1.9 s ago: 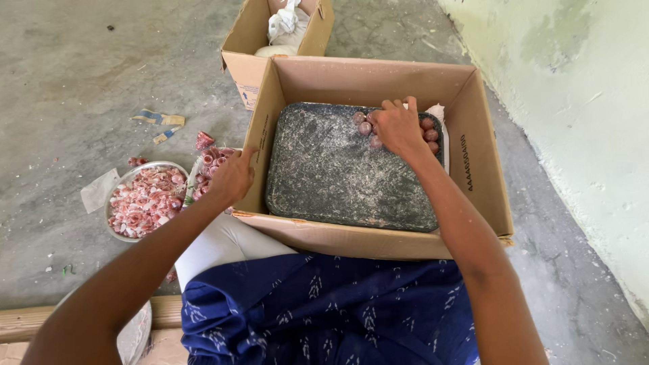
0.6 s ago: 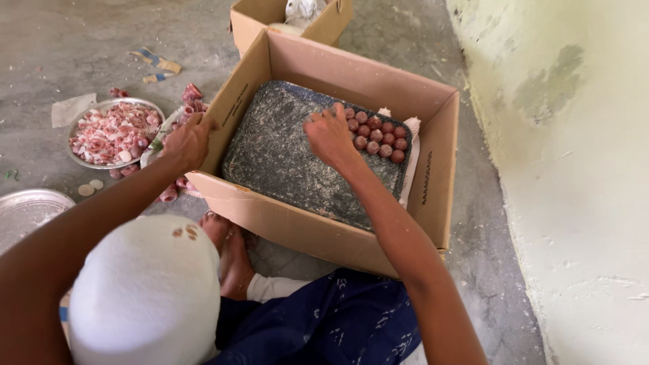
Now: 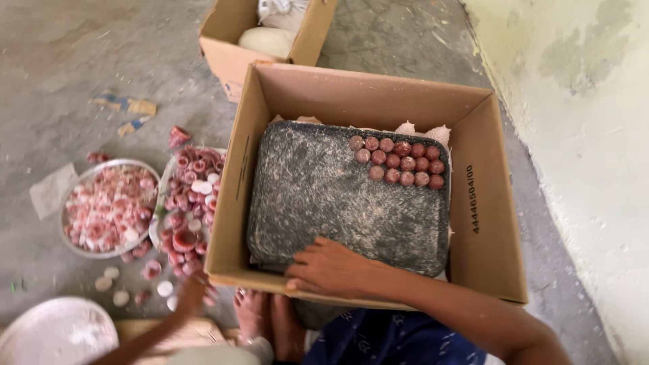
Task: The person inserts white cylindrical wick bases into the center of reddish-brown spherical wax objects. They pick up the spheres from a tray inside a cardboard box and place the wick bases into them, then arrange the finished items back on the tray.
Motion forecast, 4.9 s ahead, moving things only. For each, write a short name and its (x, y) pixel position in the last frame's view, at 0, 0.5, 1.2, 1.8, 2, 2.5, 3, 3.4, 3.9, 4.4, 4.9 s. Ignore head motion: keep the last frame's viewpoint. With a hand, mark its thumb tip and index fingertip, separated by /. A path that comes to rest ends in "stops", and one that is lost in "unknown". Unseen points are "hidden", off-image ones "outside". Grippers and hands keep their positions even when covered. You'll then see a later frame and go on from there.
white round wax piece: (164, 289) (164, 289) (164, 289) (164, 289) (166, 235) (104, 133) (319, 102) (324, 112) (336, 123) (343, 95) (337, 101)
white round wax piece: (172, 303) (172, 303) hidden hidden hidden (124, 184) (323, 145) (326, 156) (338, 158) (403, 133) (387, 142)
dark red wax shell: hidden hidden hidden hidden hidden hidden (306, 137) (309, 146) (321, 154) hidden hidden
left hand: (215, 225)/(209, 213) (227, 243)/(227, 236) (180, 233)/(167, 232) (175, 236)/(164, 229) (173, 237)/(165, 229) (119, 140)/(102, 124) (316, 98)/(331, 104) (323, 111)/(333, 113) (336, 117)/(339, 125) (344, 108)/(342, 93) (339, 114)/(342, 95)
right hand: (289, 287)/(293, 278) (279, 259)/(285, 260) (275, 245)/(282, 248) (270, 246)/(280, 246) (271, 245)/(280, 246) (272, 243)/(282, 246) (326, 147)/(336, 152) (325, 149)/(332, 135) (330, 147)/(334, 138) (391, 128)/(400, 112) (375, 132)/(380, 112)

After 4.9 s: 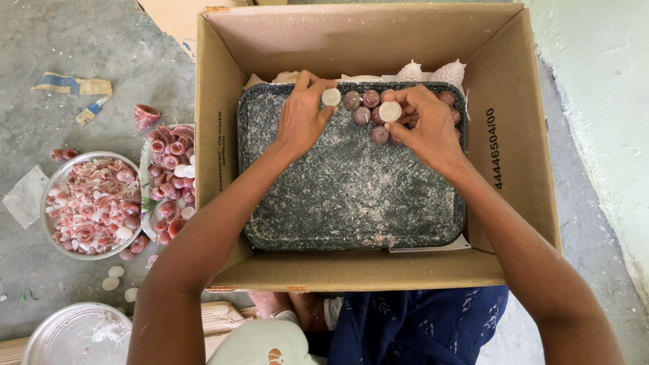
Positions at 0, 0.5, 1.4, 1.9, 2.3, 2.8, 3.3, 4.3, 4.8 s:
white round wax piece: (390, 112) (391, 116) (388, 117) (385, 116) (377, 123) (340, 101) (350, 114) stops
dark red wax shell: hidden hidden hidden hidden hidden hidden hidden (339, 103) (358, 131)
left hand: (335, 108)/(332, 84) (340, 101)/(329, 82) (336, 106)/(329, 92) (343, 115)/(336, 91) (373, 138)/(378, 114) (339, 113)/(335, 91) (346, 125)/(343, 112) (339, 104)/(342, 90) (358, 142)/(364, 123)
right hand: (387, 124)/(388, 98) (391, 129)/(390, 103) (385, 130)/(388, 104) (386, 129)/(384, 104) (388, 114)/(376, 124) (398, 105)/(382, 115) stops

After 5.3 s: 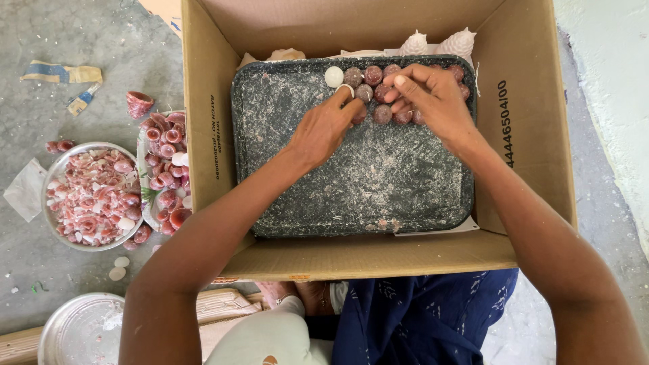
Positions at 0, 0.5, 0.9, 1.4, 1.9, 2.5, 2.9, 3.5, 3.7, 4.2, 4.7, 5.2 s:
left hand: (351, 124)/(356, 115) (352, 125)/(352, 108) (357, 124)/(352, 109) (357, 120)/(351, 103) (358, 122)/(350, 99) (351, 104)/(344, 82) (334, 101)/(336, 91) (318, 91)/(322, 68) (316, 93)/(327, 69) (329, 99)/(335, 58) (136, 84)/(135, 92) (124, 183)/(128, 174)
right hand: (399, 79)/(388, 85) (392, 122)/(390, 111) (390, 120)/(389, 111) (388, 118)/(389, 107) (389, 120)/(391, 109) (437, 72)/(428, 69) (428, 81)/(423, 69) (428, 79)/(420, 71) (427, 80)/(421, 70) (424, 89)/(425, 71) (395, 114)/(393, 84) (340, 234)/(325, 216)

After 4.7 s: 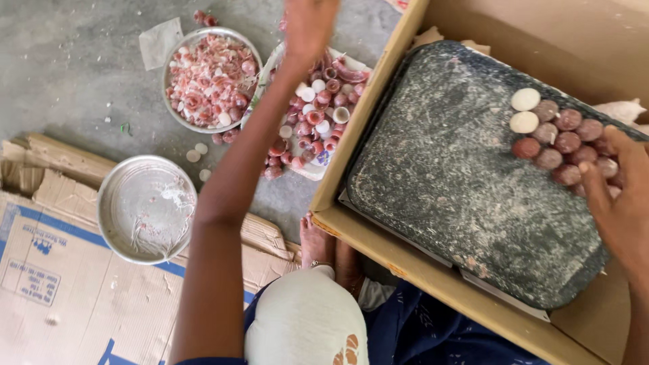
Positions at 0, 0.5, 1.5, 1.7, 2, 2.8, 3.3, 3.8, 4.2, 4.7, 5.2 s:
reddish-brown wax shell: hidden hidden hidden hidden hidden hidden hidden hidden hidden (544, 148) (558, 146)
dusty pinkish-brown wax shell: hidden hidden hidden hidden hidden hidden hidden hidden hidden (502, 156) (499, 139)
left hand: outside (240, 72)/(247, 66) (304, 82)/(306, 46) (304, 83)/(307, 57) (306, 84)/(311, 54) (283, 47)/(279, 49) (294, 62)/(288, 51) (306, 74)/(308, 53) (302, 38)/(296, 26) (554, 136)/(537, 144) (532, 116)/(533, 134)
right hand: (583, 163)/(609, 134) (443, 239)/(435, 214) (448, 233)/(438, 208) (448, 232)/(439, 206) (449, 236)/(439, 212) (451, 238)/(441, 212) (452, 234)/(442, 208) (450, 236)/(437, 211) (456, 233)/(443, 209) (534, 170)/(574, 128) (575, 157)/(568, 130)

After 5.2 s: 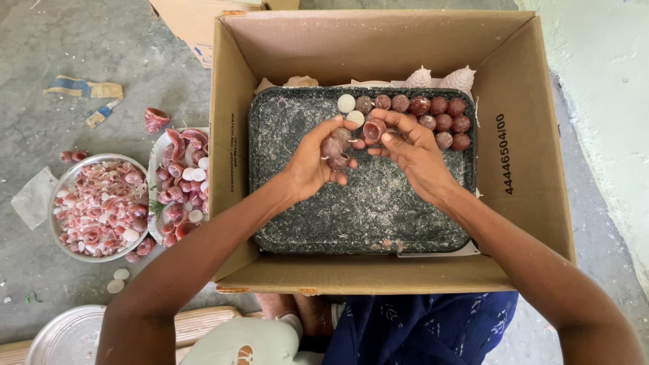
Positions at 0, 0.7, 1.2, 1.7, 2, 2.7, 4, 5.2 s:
reddish-brown wax shell: (373, 131) (368, 134) (311, 76) (323, 106) stops
dusty pinkish-brown wax shell: (333, 147) (338, 140) (293, 80) (298, 87) (301, 92) (307, 100) (363, 145) (306, 101)
dusty pinkish-brown wax shell: (339, 162) hidden hidden hidden hidden hidden (333, 133) hidden
left hand: (338, 122)/(356, 130) (365, 146)/(362, 127) (319, 84)/(304, 72) (324, 116)/(317, 97) (326, 117)/(319, 95) (326, 107)/(309, 92) (364, 147)/(363, 131) (305, 116)/(301, 91)
right hand: (385, 134)/(374, 116) (386, 128)/(368, 119) (352, 182)/(348, 175) (348, 205)/(347, 195) (348, 205)/(347, 195) (348, 205)/(347, 195) (371, 140)/(375, 135) (349, 180)/(350, 177)

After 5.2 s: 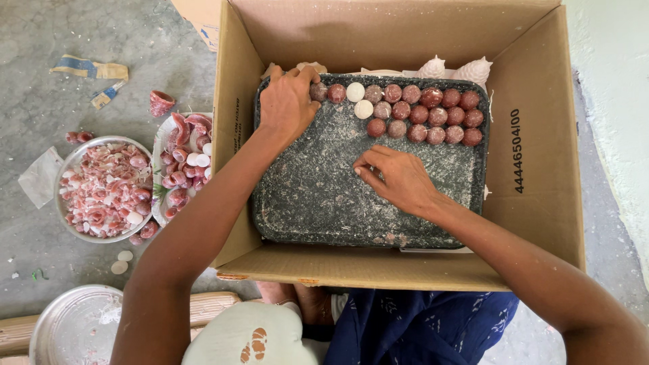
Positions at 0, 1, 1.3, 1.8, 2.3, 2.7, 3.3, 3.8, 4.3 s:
dusty pinkish-brown wax shell: hidden (362, 136) (366, 152) (367, 147) (369, 150) (316, 87) (299, 94) (301, 93) (304, 72)
left hand: (316, 107)/(313, 81) (371, 140)/(367, 131) (368, 163)/(376, 139) (372, 156)/(372, 133) (375, 158)/(372, 149) (322, 89)/(308, 84) (298, 100)/(292, 82) (299, 100)/(296, 82) (304, 86)/(313, 69)
right hand: (360, 172)/(361, 169) (373, 147)/(376, 133) (380, 137)/(383, 134) (378, 142)/(379, 136) (377, 147)/(380, 141) (376, 146)/(377, 138) stops

